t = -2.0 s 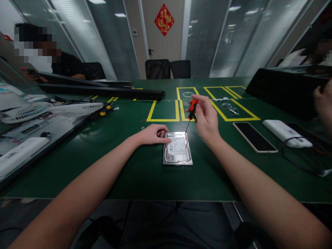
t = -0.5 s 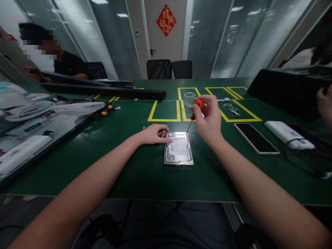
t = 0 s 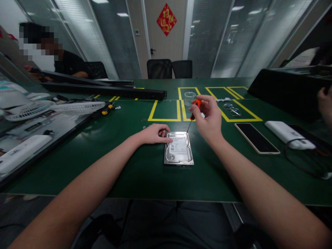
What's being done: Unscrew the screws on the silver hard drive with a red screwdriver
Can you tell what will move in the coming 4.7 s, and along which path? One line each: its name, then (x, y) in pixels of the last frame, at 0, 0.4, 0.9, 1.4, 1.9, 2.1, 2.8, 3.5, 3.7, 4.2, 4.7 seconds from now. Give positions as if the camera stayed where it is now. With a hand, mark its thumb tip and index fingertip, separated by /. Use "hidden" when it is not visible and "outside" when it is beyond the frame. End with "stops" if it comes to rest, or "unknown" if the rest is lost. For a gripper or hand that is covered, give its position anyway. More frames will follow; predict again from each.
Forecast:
right hand: (193, 106)/(195, 98) (201, 104)/(196, 98) (202, 103)/(197, 98) (202, 102)/(199, 99) (197, 104)/(199, 99) (196, 105)/(196, 98) (202, 104)/(195, 99) (199, 104)/(196, 99) (198, 104)/(195, 99) (197, 104)/(196, 99) (194, 105)/(197, 99)

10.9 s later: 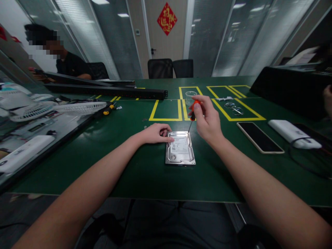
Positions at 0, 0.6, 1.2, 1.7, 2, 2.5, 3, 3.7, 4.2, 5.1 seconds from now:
right hand: (196, 105)/(191, 99) (195, 106)/(190, 99) (192, 108)/(190, 99) (190, 109)/(190, 99) stops

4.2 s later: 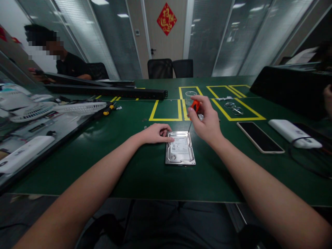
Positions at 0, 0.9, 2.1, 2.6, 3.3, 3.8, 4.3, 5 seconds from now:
right hand: (190, 110)/(190, 99) (189, 110)/(189, 99) (197, 105)/(190, 99) (196, 104)/(191, 99) (195, 104)/(193, 99) (194, 106)/(193, 99) (194, 106)/(191, 99) (198, 104)/(191, 99)

